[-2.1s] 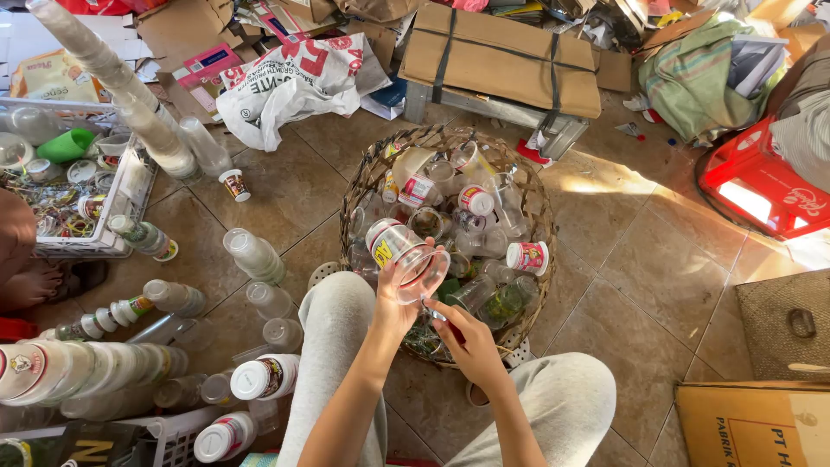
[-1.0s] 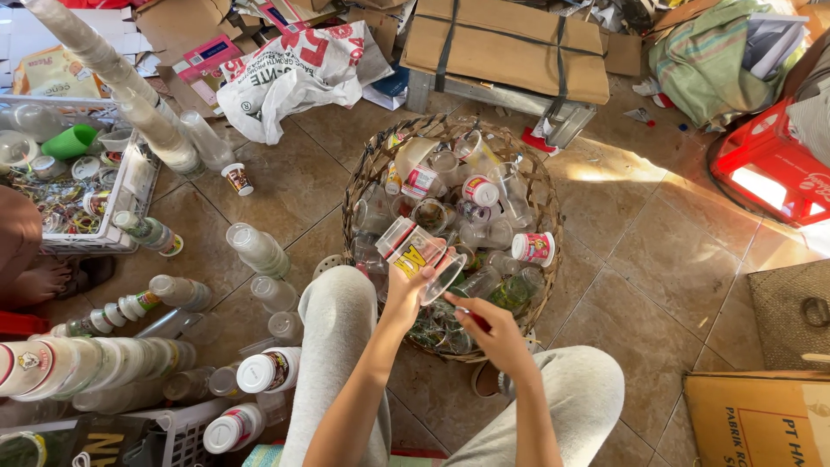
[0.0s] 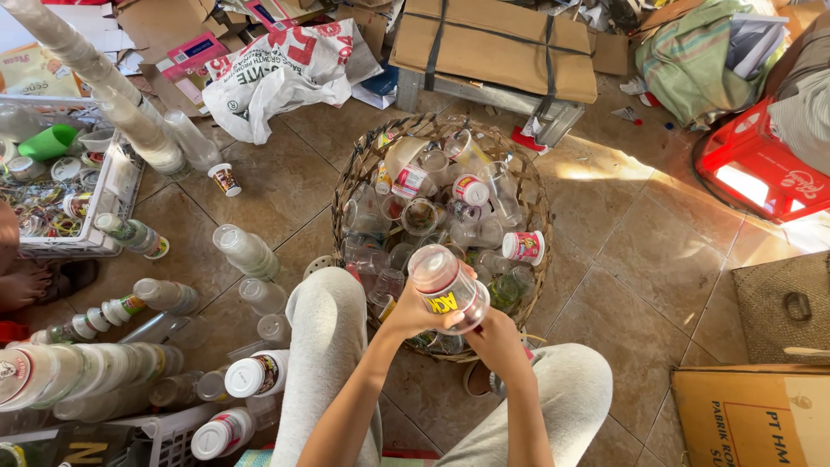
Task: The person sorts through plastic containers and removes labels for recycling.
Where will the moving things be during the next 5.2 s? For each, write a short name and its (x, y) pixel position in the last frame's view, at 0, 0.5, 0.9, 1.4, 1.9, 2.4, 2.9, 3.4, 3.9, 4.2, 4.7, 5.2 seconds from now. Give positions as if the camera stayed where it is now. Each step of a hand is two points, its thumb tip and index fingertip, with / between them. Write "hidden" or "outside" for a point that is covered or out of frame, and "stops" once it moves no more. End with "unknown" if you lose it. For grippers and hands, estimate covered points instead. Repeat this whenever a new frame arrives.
clear plastic cup with yellow label: (447, 288) (453, 293) (446, 292) (416, 272) (419, 260) (447, 271) (448, 273) (447, 273) (437, 275) stops
red utility knife: (499, 340) (477, 344) (459, 347) (452, 333) (462, 316) (468, 319) (451, 315) (458, 316) stops
left hand: (464, 319)/(462, 269) (469, 324)/(470, 275) (454, 321)/(463, 271) (416, 295)/(431, 245) (407, 265)/(441, 246) (447, 274)/(463, 265) (441, 269)/(467, 273) (447, 277)/(465, 271) (450, 280)/(437, 266) (450, 281)/(433, 263) (457, 282)/(430, 264) (451, 290)/(432, 266)
right hand: (465, 323)/(463, 324) (457, 319)/(452, 335) (454, 315)/(450, 336) (445, 316)/(434, 313) (453, 313)/(447, 290) (454, 308)/(445, 292) (442, 312)/(433, 299) (445, 311)/(439, 292) (446, 308)/(441, 289) (446, 309)/(440, 296) (457, 304)/(458, 283) (447, 306)/(444, 291)

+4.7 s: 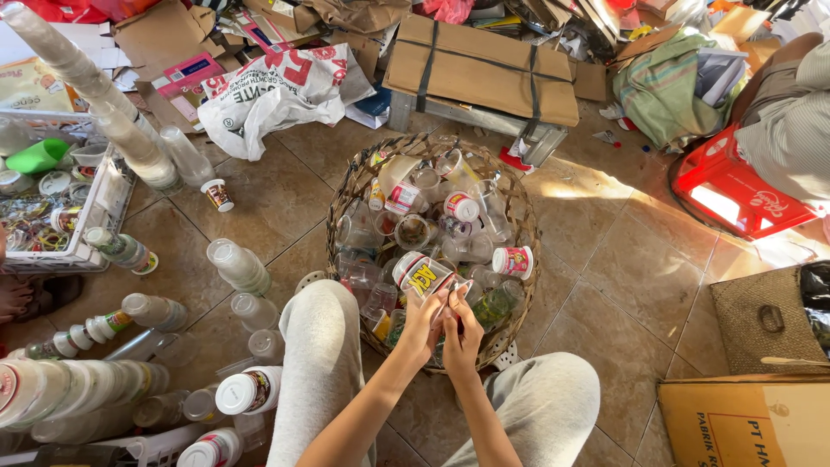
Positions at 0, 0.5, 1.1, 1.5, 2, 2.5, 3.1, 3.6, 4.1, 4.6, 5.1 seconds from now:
clear plastic cup with yellow label: (429, 280) (425, 281) (431, 284) (423, 282) (435, 282) (426, 285) (424, 285) (426, 293) (421, 294) stops
red utility knife: (459, 320) (455, 323) (472, 319) (465, 318) (462, 324) (462, 321) (475, 312) (458, 319) stops
left hand: (448, 289)/(421, 272) (442, 296)/(423, 274) (455, 301)/(433, 279) (438, 293)/(434, 266) (437, 278)/(433, 271) (440, 286)/(419, 276) (450, 291)/(414, 271) (442, 288)/(416, 289) (441, 290)/(397, 292) (431, 286)/(404, 286) (433, 282)/(412, 280)
right hand: (448, 309)/(449, 290) (439, 312)/(435, 297) (467, 306)/(463, 292) (468, 313)/(461, 298) (449, 314)/(451, 295) (444, 306)/(440, 292) (468, 301)/(460, 287) (445, 307)/(442, 293) (447, 303)/(442, 288) (443, 302)/(437, 287) (440, 302)/(434, 290)

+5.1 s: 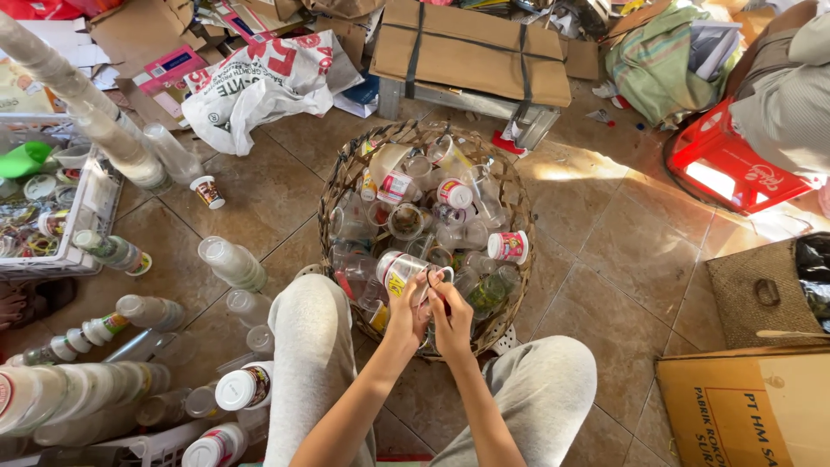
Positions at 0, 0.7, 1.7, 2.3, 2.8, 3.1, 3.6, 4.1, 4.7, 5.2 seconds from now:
clear plastic cup with yellow label: (412, 278) (412, 276) (405, 276) (412, 276) (405, 274) (395, 278) (387, 278) (408, 283) (406, 281) (393, 273)
red utility knife: (445, 305) (443, 312) (453, 318) (448, 312) (456, 307) (459, 308) (456, 327) (466, 329) (469, 324) (464, 300)
left hand: (424, 271)/(404, 270) (422, 278)/(412, 272) (431, 279)/(395, 246) (422, 282)/(408, 270) (433, 277)/(393, 256) (434, 282)/(363, 253) (428, 288)/(344, 251) (441, 298)/(379, 254) (439, 297)/(372, 250) (428, 286)/(355, 241)
right hand: (431, 291)/(424, 279) (427, 305)/(425, 290) (441, 312)/(433, 301) (434, 303)/(429, 289) (445, 299)/(438, 284) (452, 301)/(444, 284) (464, 304)/(459, 281) (459, 301)/(478, 271) (448, 303)/(466, 267) (449, 308)/(453, 274)

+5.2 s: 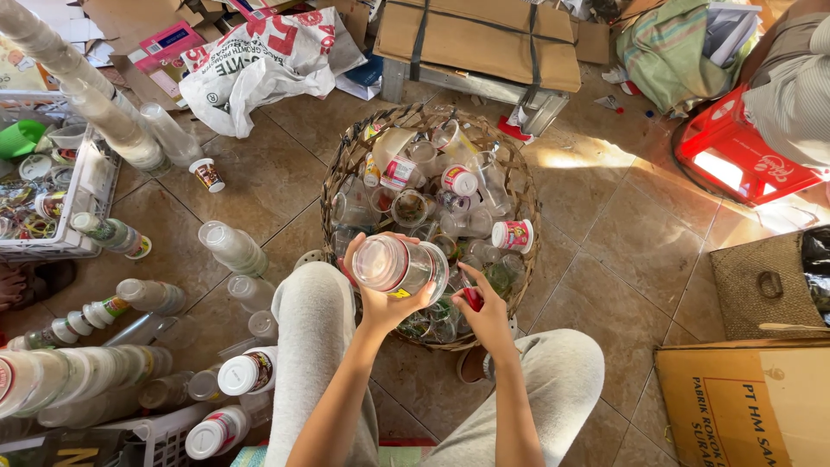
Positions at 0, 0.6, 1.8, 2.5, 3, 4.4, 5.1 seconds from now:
clear plastic cup with yellow label: (399, 267) (425, 264) (430, 267) (439, 272) (438, 270) (453, 300) (452, 294)
red utility knife: (469, 294) (477, 298) (464, 307) (466, 316) (481, 315) stops
left hand: (435, 281)/(362, 234) (423, 263)/(423, 250) (430, 274)/(443, 259) (442, 292)/(446, 255) (436, 287)/(428, 248) (469, 312)/(470, 260) (468, 299)/(471, 277)
right hand: (455, 302)/(459, 267) (464, 293)/(468, 271) (450, 299)/(448, 276) (452, 304)/(451, 284) (469, 307)/(489, 278) (485, 300)/(493, 258) (485, 294)/(488, 255)

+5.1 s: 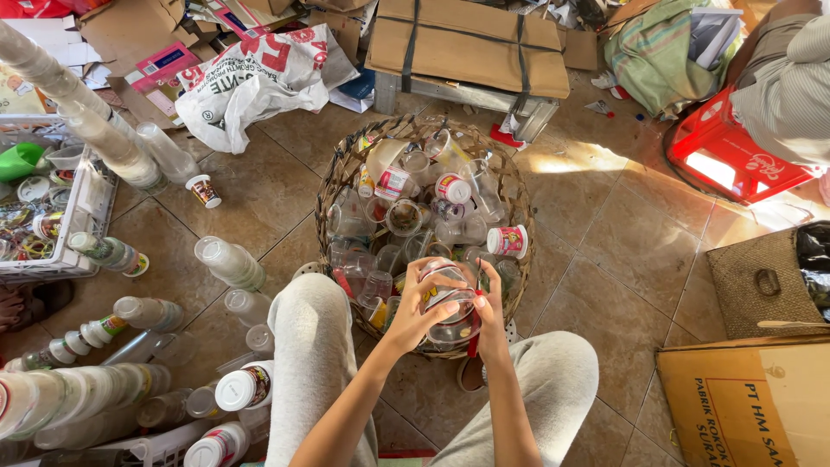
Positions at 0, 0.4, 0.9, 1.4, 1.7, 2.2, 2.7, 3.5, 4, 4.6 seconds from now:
clear plastic cup with yellow label: (446, 298) (434, 284) (433, 274) (436, 276) (435, 275) (425, 276) (393, 262) (434, 300) (437, 263) (401, 264)
red utility knife: (477, 314) (498, 299) (466, 309) (469, 304) (470, 303) (485, 302) (479, 322) (481, 301) (463, 314) (447, 313)
left hand: (462, 303)/(464, 281) (443, 279)/(443, 265) (449, 284)/(449, 270) (458, 286)/(453, 274) (454, 285)/(450, 273) (437, 280)/(433, 269) (406, 259)/(399, 248) (440, 286)/(434, 256) (411, 263)/(411, 240) (374, 252)/(408, 245)
right hand: (480, 297)/(482, 259) (497, 300)/(513, 279) (454, 296)/(449, 290) (461, 292)/(454, 284) (461, 290)/(459, 279) (474, 287)/(467, 293) (482, 297)/(470, 287) (459, 294)/(480, 273) (455, 293)/(480, 274) (433, 308)/(430, 291)

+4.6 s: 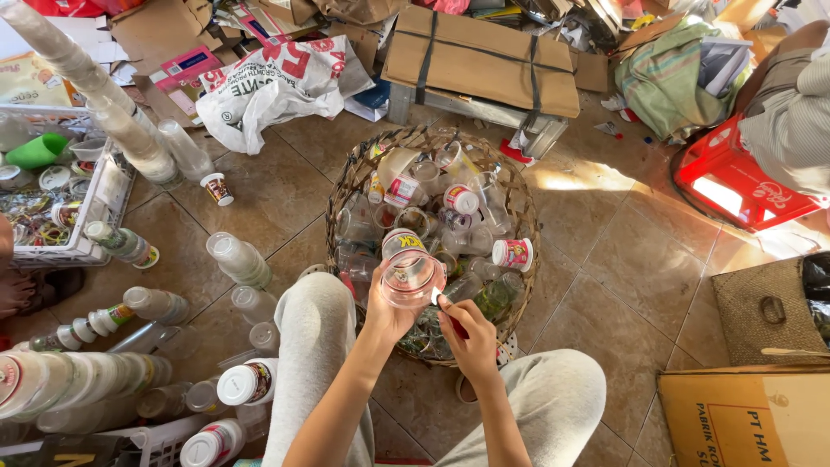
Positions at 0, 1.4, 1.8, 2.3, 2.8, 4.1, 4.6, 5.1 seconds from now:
clear plastic cup with yellow label: (410, 269) (414, 278) (418, 285) (413, 279) (422, 285) (425, 280) stops
red utility knife: (453, 319) (458, 317) (479, 301) (464, 322) (513, 306) (453, 308) (447, 314) (448, 312)
left hand: (384, 256)/(417, 251) (396, 254)/(404, 270) (406, 254)/(421, 271) (395, 252)/(419, 271) (412, 265)/(425, 281) (439, 277)/(402, 279) (434, 278)/(400, 279) (433, 274)/(399, 279)
right hand: (439, 314)/(438, 297) (446, 310)/(440, 302) (470, 293)/(465, 292) (449, 318)/(448, 316) (501, 295)/(498, 292) (438, 298)/(430, 298) stops

